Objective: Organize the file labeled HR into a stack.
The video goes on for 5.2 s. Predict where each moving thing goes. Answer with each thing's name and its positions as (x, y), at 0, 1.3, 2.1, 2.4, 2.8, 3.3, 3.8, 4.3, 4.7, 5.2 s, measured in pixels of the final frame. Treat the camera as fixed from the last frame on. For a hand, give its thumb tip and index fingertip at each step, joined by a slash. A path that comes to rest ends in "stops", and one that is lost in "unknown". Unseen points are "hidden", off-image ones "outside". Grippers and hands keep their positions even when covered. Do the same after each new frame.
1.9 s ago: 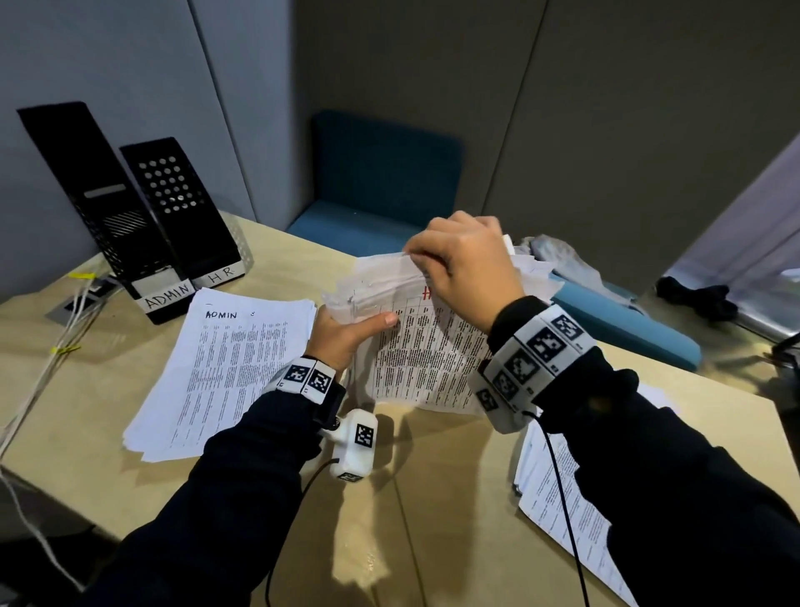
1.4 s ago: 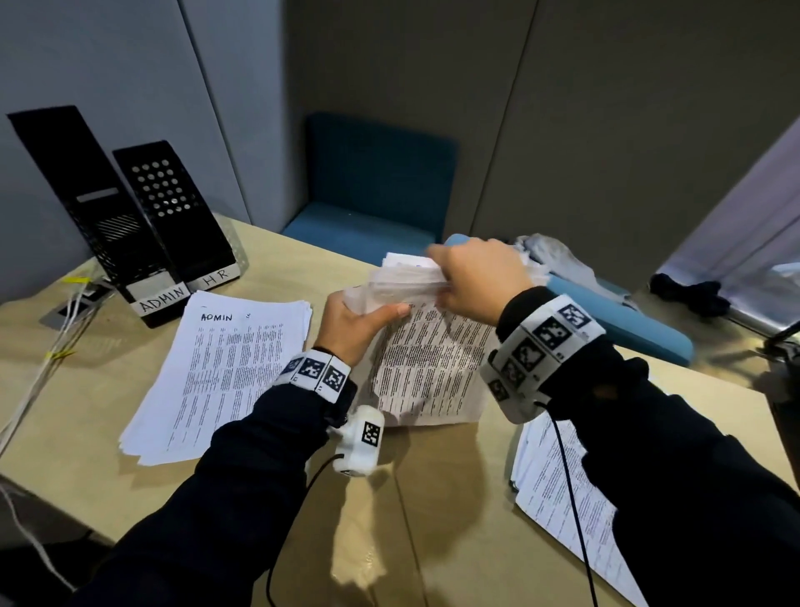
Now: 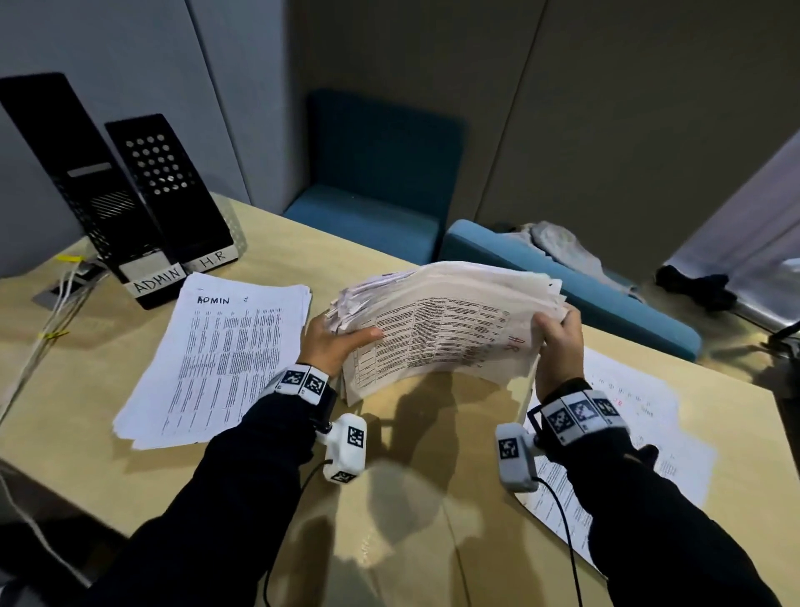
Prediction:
thick paper stack with red HR heading: (440, 325) (431, 342) (466, 326) (435, 351) (407, 389) (403, 409) (402, 408) (351, 394) (351, 394) (417, 375)
thin paper stack with black H-R heading: (631, 432) (631, 432) (631, 432) (605, 449) (568, 431) (550, 436) (548, 402) (447, 376) (408, 409) hidden
left hand: (388, 331)/(374, 311) (363, 337)/(362, 310) (434, 294)/(431, 284) (401, 334)/(382, 320) (368, 381)/(345, 372) (367, 405)/(328, 395) (368, 407)/(337, 394) (325, 338)/(335, 366) (355, 340)/(343, 359) (376, 368)/(369, 347)
right hand: (536, 315)/(544, 303) (490, 317)/(474, 307) (565, 287)/(592, 242) (565, 432)/(619, 413) (512, 450)/(553, 403) (571, 441)/(636, 448) (590, 404)/(601, 416) (493, 365)/(496, 370) (448, 391)/(494, 375) (470, 361)/(483, 352)

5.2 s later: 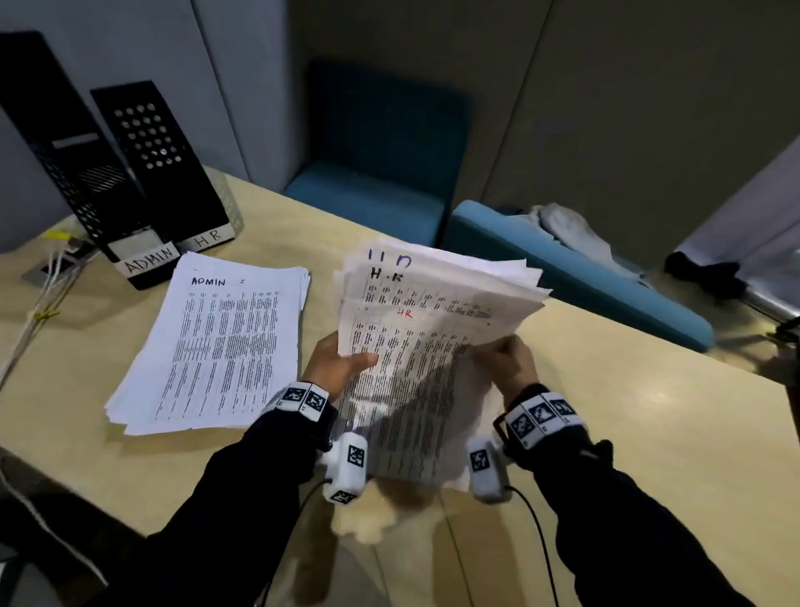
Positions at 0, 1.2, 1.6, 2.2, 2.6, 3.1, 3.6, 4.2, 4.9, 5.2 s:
thick paper stack with red HR heading: (419, 363) (448, 303) (453, 303) (438, 303) (431, 308) (431, 322) (450, 320) (460, 320) (428, 311) (425, 313)
left hand: (376, 355)/(369, 333) (405, 290)/(397, 267) (410, 290)/(399, 261) (407, 287)/(396, 255) (402, 285)/(392, 257) (382, 281)/(365, 271) (355, 290)/(357, 284) (389, 307)/(379, 275) (381, 294)/(376, 275) (380, 291)/(374, 267)
right hand: (474, 349)/(487, 340) (577, 270)/(574, 269) (588, 242)/(586, 250) (472, 263)/(462, 188) (465, 268)/(464, 174) (524, 302)/(533, 255) (528, 309)/(525, 291) (532, 303)/(526, 290) (511, 311)/(512, 288) (517, 331)/(517, 333)

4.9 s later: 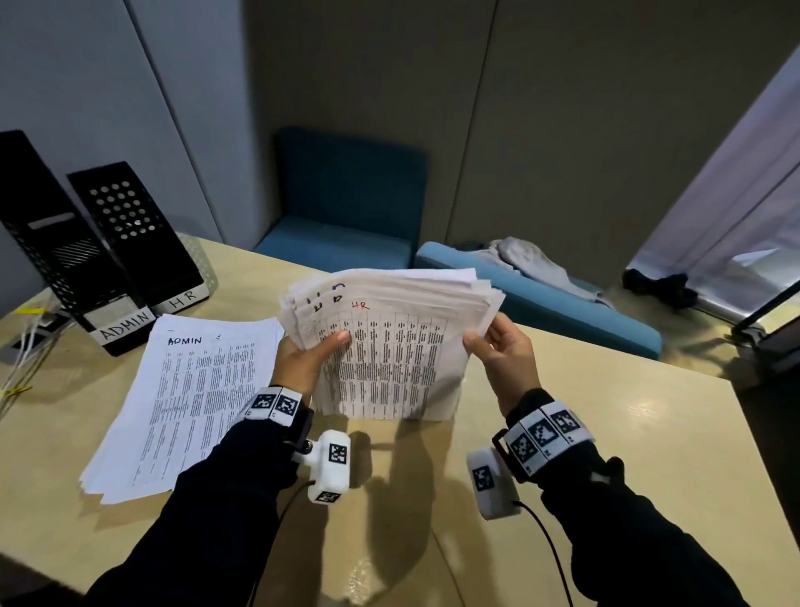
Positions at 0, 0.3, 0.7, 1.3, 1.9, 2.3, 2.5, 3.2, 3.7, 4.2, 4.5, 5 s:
thick paper stack with red HR heading: (392, 347) (391, 348) (389, 342) (379, 338) (386, 338) (387, 346) (383, 350) (396, 330) (403, 333) (402, 358) (399, 355) (396, 358)
left hand: (348, 336)/(343, 319) (347, 333)/(341, 311) (351, 327)/(342, 316) (344, 327)/(339, 315) (356, 320)/(326, 303) (353, 343)/(343, 323) (352, 348)/(347, 315) (331, 353)/(322, 348) (342, 346)/(328, 325) (352, 360)/(336, 336) (344, 350)/(331, 329) (345, 348)/(330, 328)
right hand: (467, 338)/(465, 317) (476, 356)/(476, 358) (471, 368)/(463, 339) (442, 364)/(444, 366) (437, 330)/(437, 310) (444, 295)/(474, 236) (406, 326)/(396, 257) (459, 284)/(451, 275) (480, 356)/(481, 329) (479, 344)/(484, 330) (480, 337)/(492, 319) (433, 347)/(426, 305)

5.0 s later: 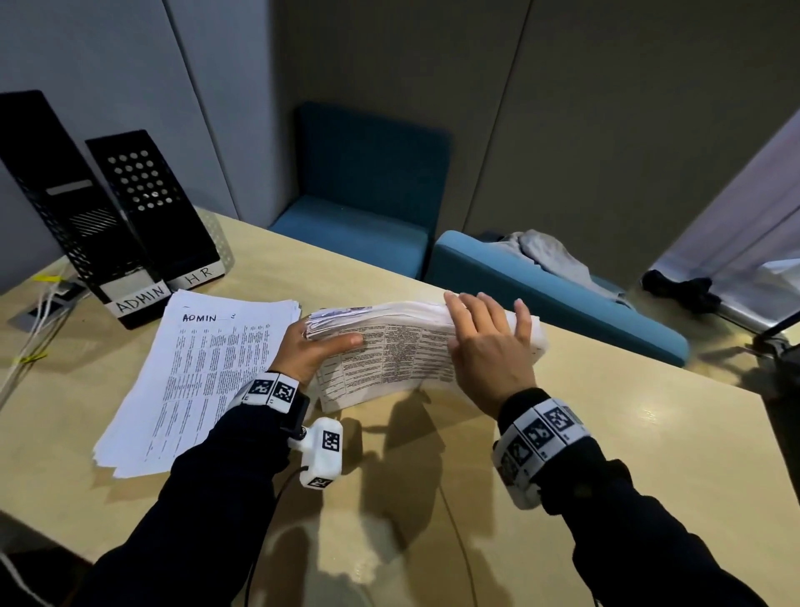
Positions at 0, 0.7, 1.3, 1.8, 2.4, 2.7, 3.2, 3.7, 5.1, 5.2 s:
thick paper stack with red HR heading: (418, 350) (400, 356) (419, 354) (451, 330) (448, 328) (452, 333) (446, 325) (443, 322) (302, 244) (275, 230)
left hand: (366, 337)/(351, 315) (363, 343)/(357, 324) (358, 320)/(363, 311) (434, 314)/(425, 308) (403, 317)/(398, 298) (418, 306)/(403, 271) (419, 291)/(410, 262) (414, 288)/(410, 265) (228, 220)/(223, 203) (197, 214)/(195, 200)
right hand: (457, 342)/(452, 297) (407, 343)/(381, 281) (499, 350)/(502, 343) (514, 337)/(541, 313) (510, 335)/(510, 314) (527, 303)/(551, 280) (513, 301)/(504, 251) (438, 308)/(403, 234) (341, 230)/(339, 211) (308, 216)/(309, 200)

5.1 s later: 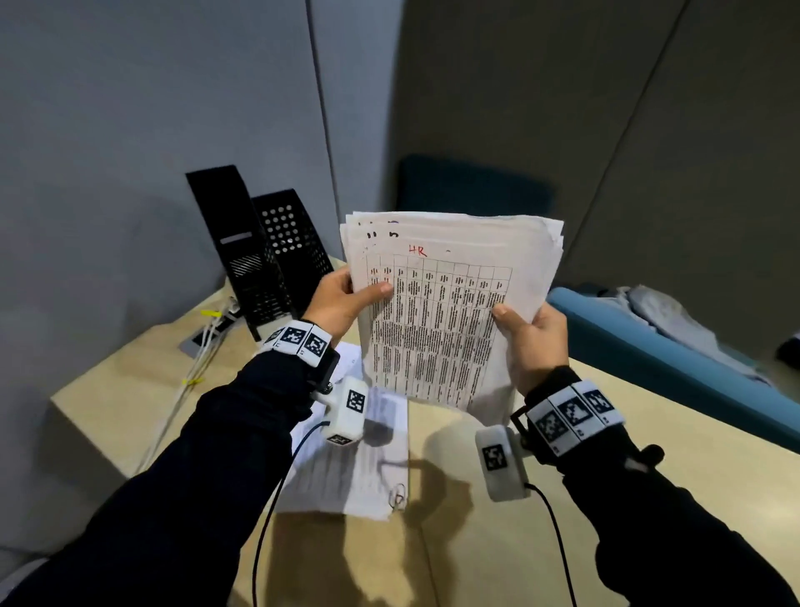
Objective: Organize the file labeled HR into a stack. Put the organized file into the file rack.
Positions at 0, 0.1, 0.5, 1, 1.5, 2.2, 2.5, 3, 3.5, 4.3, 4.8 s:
thick paper stack with red HR heading: (442, 310) (412, 291) (340, 225) (318, 190) (323, 215) (297, 232) (276, 236) (281, 243) stops
paper stack with ADMIN heading: (352, 451) (352, 451) (352, 451) (352, 451) (352, 451) (352, 451) (352, 451) (324, 417) (322, 430) (348, 320) (338, 319)
left hand: (388, 289)/(386, 274) (360, 281)/(360, 268) (306, 216)/(309, 208) (287, 167)/(285, 160) (300, 198)/(288, 199) (303, 212)/(310, 223) (273, 249)/(290, 275) (309, 401)/(288, 399) (297, 420)/(292, 417) (325, 338)/(324, 318) (318, 322)/(316, 310)
right hand: (494, 306)/(495, 289) (462, 291)/(464, 275) (382, 221)/(387, 235) (348, 213)/(348, 237) (347, 249)/(338, 254) (349, 299)/(368, 285) (401, 370)/(425, 362) (382, 416)/(416, 420) (376, 430)/(399, 434) (401, 339)/(411, 326) (406, 329)/(410, 324)

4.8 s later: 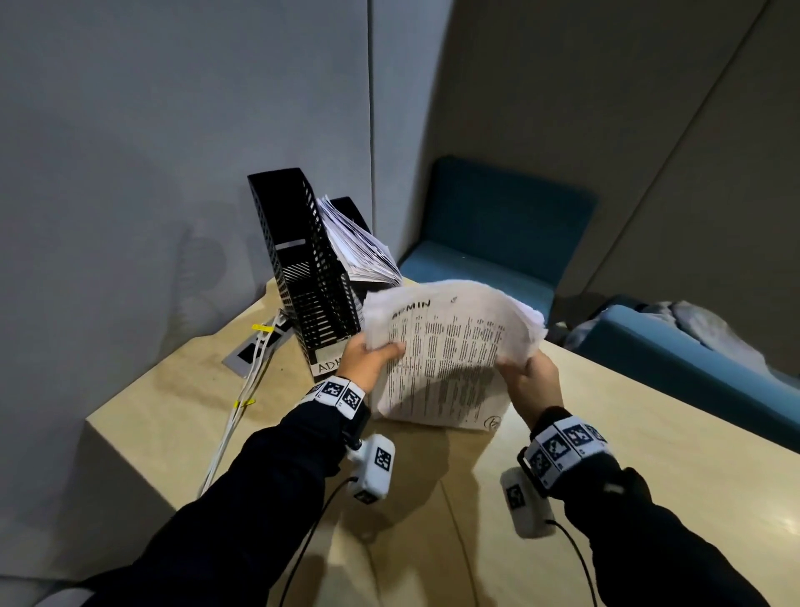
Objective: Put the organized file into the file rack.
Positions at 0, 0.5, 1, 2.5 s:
paper stack with ADMIN heading: (450, 355) (399, 276) (370, 266) (337, 271)
left hand: (401, 349)/(398, 335) (355, 228)/(339, 221) (316, 197)/(303, 189) (295, 237)/(325, 204)
right hand: (500, 360)/(501, 353) (450, 265)/(450, 278) (402, 228)/(410, 238) (321, 314)/(331, 316)

